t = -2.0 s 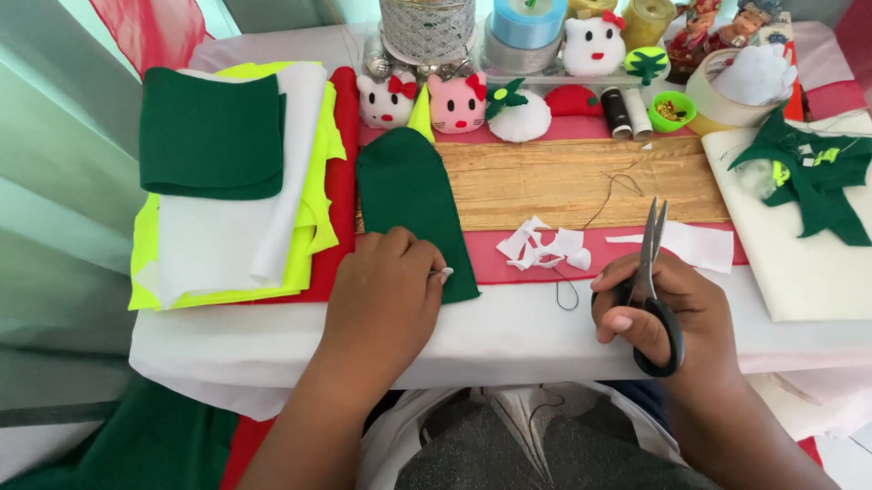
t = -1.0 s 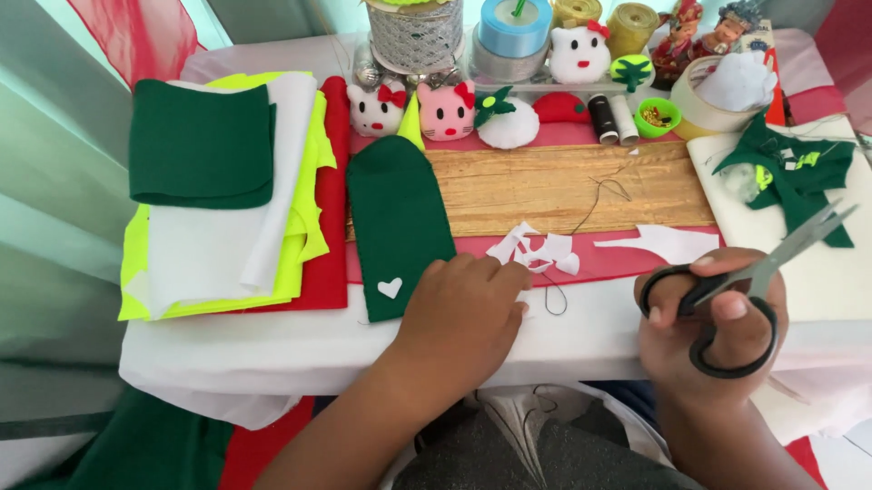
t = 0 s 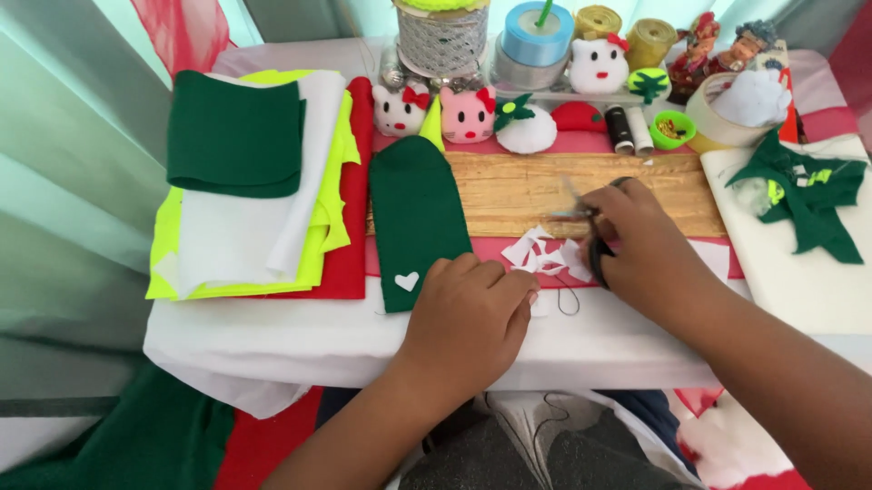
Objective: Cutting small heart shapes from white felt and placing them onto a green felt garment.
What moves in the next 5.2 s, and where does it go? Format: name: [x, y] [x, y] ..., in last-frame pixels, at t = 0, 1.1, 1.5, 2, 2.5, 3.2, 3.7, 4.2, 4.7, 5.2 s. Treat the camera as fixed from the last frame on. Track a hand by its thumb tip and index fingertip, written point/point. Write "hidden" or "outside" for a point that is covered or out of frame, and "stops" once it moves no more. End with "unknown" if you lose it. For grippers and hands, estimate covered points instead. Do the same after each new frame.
black-handled scissors: [594, 229] [635, 275] [663, 270] [647, 278] [643, 277] [726, 268] [701, 287] [625, 288] [637, 296] [645, 299]
small white felt piece: hidden [565, 289] [577, 276] [566, 278] [559, 282] [487, 240] [545, 262] [561, 296] [566, 287] [553, 272]
black thread with needle: [568, 294] [568, 294] [568, 294] hidden hidden [622, 259] [613, 274] [589, 245] stops
left hand: [524, 294]/[533, 287] [556, 289]/[557, 266] [565, 287]/[565, 284] [562, 286]/[565, 273] [555, 283]/[547, 252] [479, 252]/[486, 260] [545, 277]/[539, 251] [567, 304]/[569, 244] [563, 286]/[552, 233] [548, 281]/[537, 238]
right hand: [586, 247]/[584, 208] [579, 290]/[607, 244] [595, 285]/[635, 241] [583, 298]/[621, 248] [583, 287]/[617, 248] [651, 251]/[718, 238] [630, 268]/[693, 250] [575, 294]/[596, 265] [580, 291]/[602, 281] [577, 313]/[607, 261]

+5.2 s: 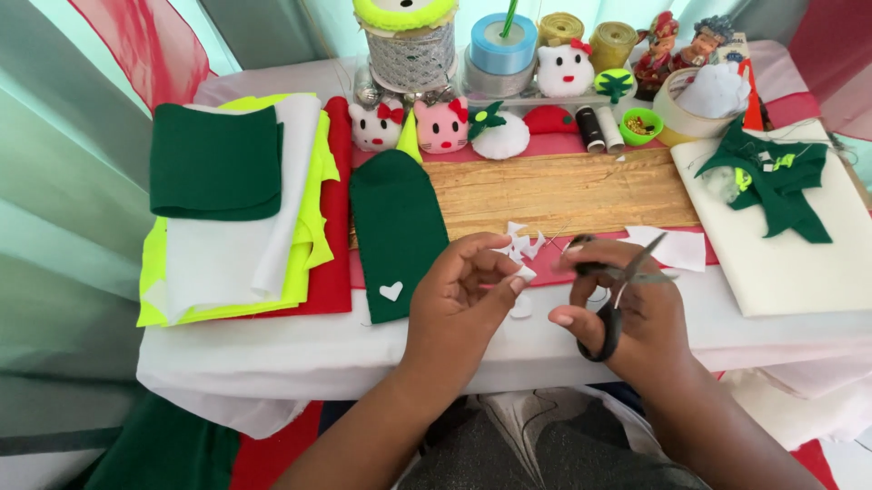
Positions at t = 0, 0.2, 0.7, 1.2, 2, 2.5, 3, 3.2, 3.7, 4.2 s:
black-handled scissors: [614, 294] [567, 298] [559, 300] [558, 294] [556, 292] [555, 293] [553, 292] [553, 292] [551, 293] [566, 286]
small white felt piece: [526, 274] [517, 257] [539, 243] [539, 243] [535, 241] [534, 246] [529, 244] [526, 242] [511, 244] [509, 259]
left hand: [522, 283]/[508, 242] [511, 261]/[515, 249] [534, 247]/[507, 214] [537, 249]/[502, 213] [533, 249]/[498, 213] [535, 255]/[497, 215] [523, 253]/[489, 209] [519, 251]/[482, 206] [506, 247]/[473, 208] [499, 252]/[465, 201]
right hand: [552, 312]/[577, 260] [524, 323]/[543, 279] [515, 324]/[538, 302] [515, 317]/[538, 291] [520, 315]/[537, 291] [514, 321]/[533, 292] [519, 317]/[536, 293] [519, 315]/[536, 293] [518, 316]/[535, 295] [528, 297]/[541, 274]

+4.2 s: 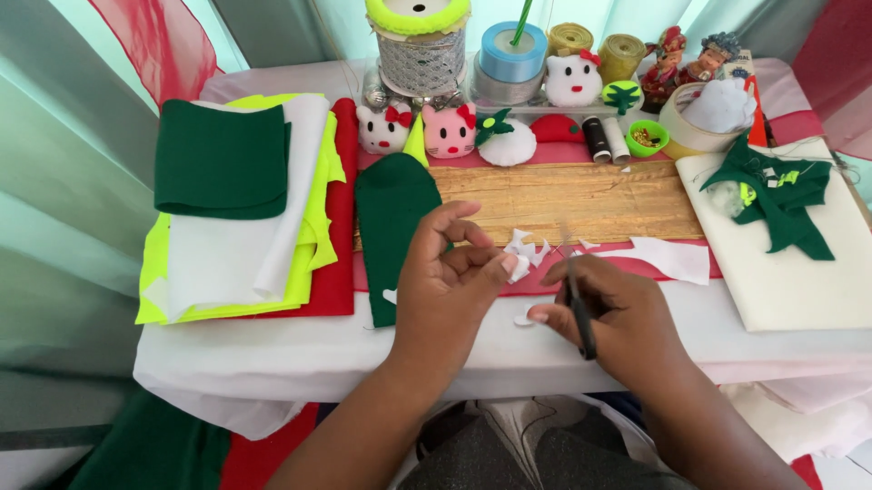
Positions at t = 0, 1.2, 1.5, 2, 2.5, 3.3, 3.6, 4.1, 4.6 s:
black-handled scissors: [574, 295] [644, 292] [570, 306] [554, 316] [557, 308] [566, 303] [555, 304] [553, 302] [547, 305]
small white felt piece: [518, 267] [567, 281] [533, 263] [528, 251] [538, 253] [535, 259] [535, 256] [530, 256] [520, 253]
left hand: [508, 259]/[476, 207] [571, 293]/[548, 247] [532, 276]/[493, 225] [532, 267]/[485, 223] [541, 269]/[502, 228] [537, 271]/[507, 231] [536, 266]/[507, 229] [536, 268]/[504, 229] [522, 263]/[491, 221]
right hand: [534, 306]/[549, 282] [583, 294]/[608, 278] [532, 342]/[554, 317] [520, 354]/[544, 323] [514, 343]/[551, 316] [534, 336]/[548, 314] [514, 338]/[544, 307] [512, 335]/[553, 310] [506, 341]/[538, 307]

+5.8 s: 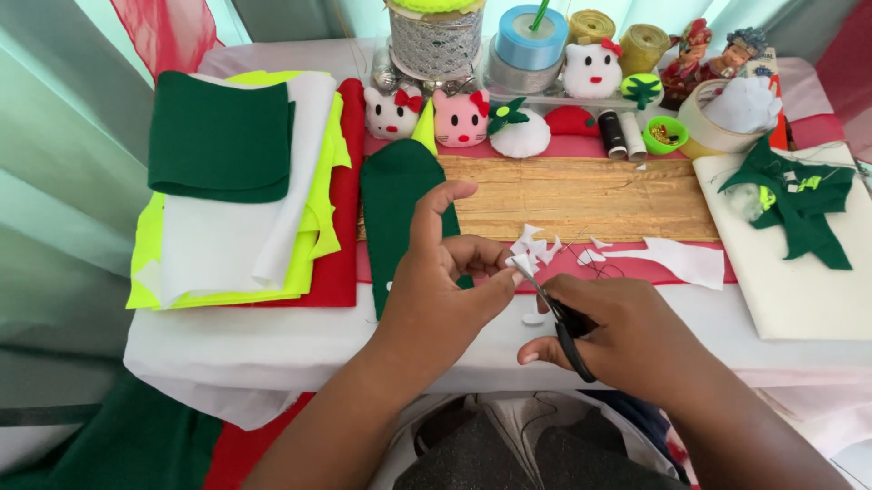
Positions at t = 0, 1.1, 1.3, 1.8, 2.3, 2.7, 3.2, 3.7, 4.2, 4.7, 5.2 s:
black-handled scissors: [556, 316] [582, 317] [576, 320] [577, 324] [576, 321] [589, 310] [649, 295] [660, 283] [667, 272] [667, 302] [644, 291]
small white felt piece: [520, 265] [535, 268] [535, 268] [541, 278] [539, 278] [536, 280] [567, 284] [573, 292] [564, 293] [564, 284] [561, 287]
left hand: [517, 274]/[476, 191] [521, 269]/[493, 214] [531, 271]/[503, 214] [536, 282]/[514, 214] [538, 284]/[511, 217] [538, 281]/[521, 240] [561, 299]/[557, 287] [557, 303]/[556, 277] [565, 305]/[556, 271] [556, 294]/[557, 285] [561, 295]/[558, 280]
right hand: [523, 361]/[538, 303] [551, 365]/[571, 332] [544, 369]/[562, 328] [543, 370]/[562, 337] [544, 369]/[566, 334] [556, 345]/[569, 318] [584, 301]/[620, 270] [590, 285]/[625, 264] [603, 279]/[631, 258] [600, 293]/[634, 275] [580, 297]/[608, 279]

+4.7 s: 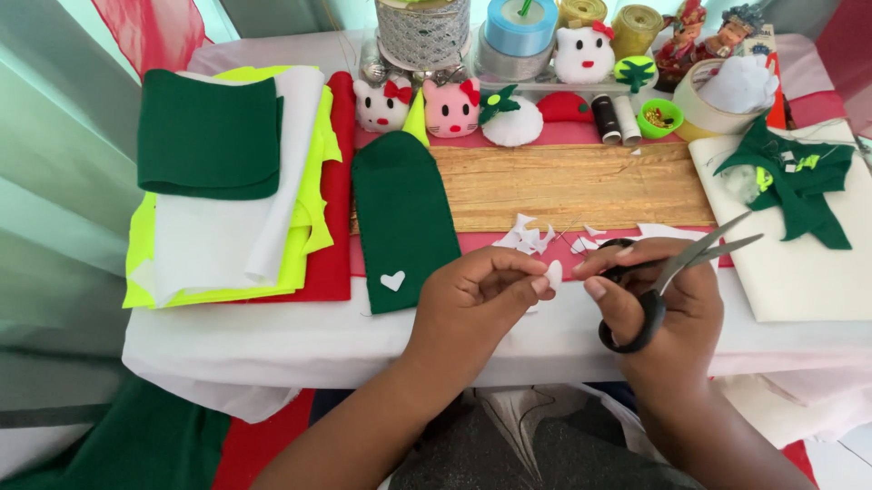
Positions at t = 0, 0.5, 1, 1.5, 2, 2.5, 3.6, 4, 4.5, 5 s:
black-handled scissors: [655, 289] [633, 278] [624, 274] [622, 275] [625, 285] [637, 285] [550, 313] [545, 312] [557, 309] [623, 288]
small white felt piece: [553, 274] [550, 276] [554, 282] [543, 280] [549, 288] [560, 289] [509, 252] [510, 258] [504, 254] [549, 294]
left hand: [545, 283]/[546, 274] [549, 284]/[547, 269] [554, 290]/[556, 265] [548, 287]/[548, 259] [548, 295]/[560, 275] [556, 304]/[553, 289] [501, 261]/[476, 230] [507, 268]/[480, 235] [496, 262]/[487, 229] [551, 301]/[552, 255]
right hand: [589, 281]/[623, 262] [570, 286]/[597, 267] [561, 286]/[590, 261] [561, 290]/[580, 260] [565, 293]/[591, 269] [569, 288]/[599, 270] [513, 341]/[530, 314] [502, 340]/[536, 309] [514, 332]/[539, 309] [566, 293]/[588, 271]

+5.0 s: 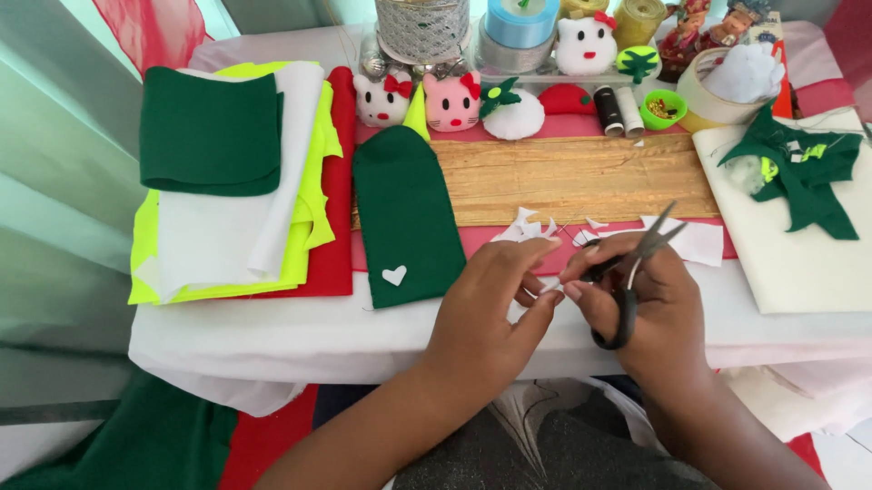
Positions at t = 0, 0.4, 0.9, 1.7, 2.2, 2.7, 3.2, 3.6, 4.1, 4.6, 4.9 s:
black-handled scissors: [627, 280] [605, 278] [623, 281] [566, 311] [563, 312] [560, 310] [559, 309] [560, 310] [557, 307] [572, 293] [579, 287]
small white felt piece: [552, 287] [553, 288] [554, 289] [513, 253] [511, 254] [509, 254] [504, 254] [505, 254] [506, 254] [502, 261] [517, 258]
left hand: [553, 294]/[554, 247] [549, 288]/[564, 259] [560, 300]/[552, 241] [510, 260]/[491, 226] [507, 262]/[488, 227] [505, 262]/[486, 229] [504, 261]/[480, 226] [506, 261]/[481, 227] [505, 262]/[484, 227] [507, 267]/[496, 227] [508, 267]/[501, 231]
right hand: [569, 286]/[591, 264] [555, 290]/[575, 268] [566, 292]/[593, 267] [529, 339]/[538, 313] [525, 336]/[533, 313] [524, 334]/[532, 313] [522, 339]/[531, 315] [524, 337]/[533, 314] [526, 336]/[533, 313] [534, 310]/[541, 288] [542, 304]/[550, 281]

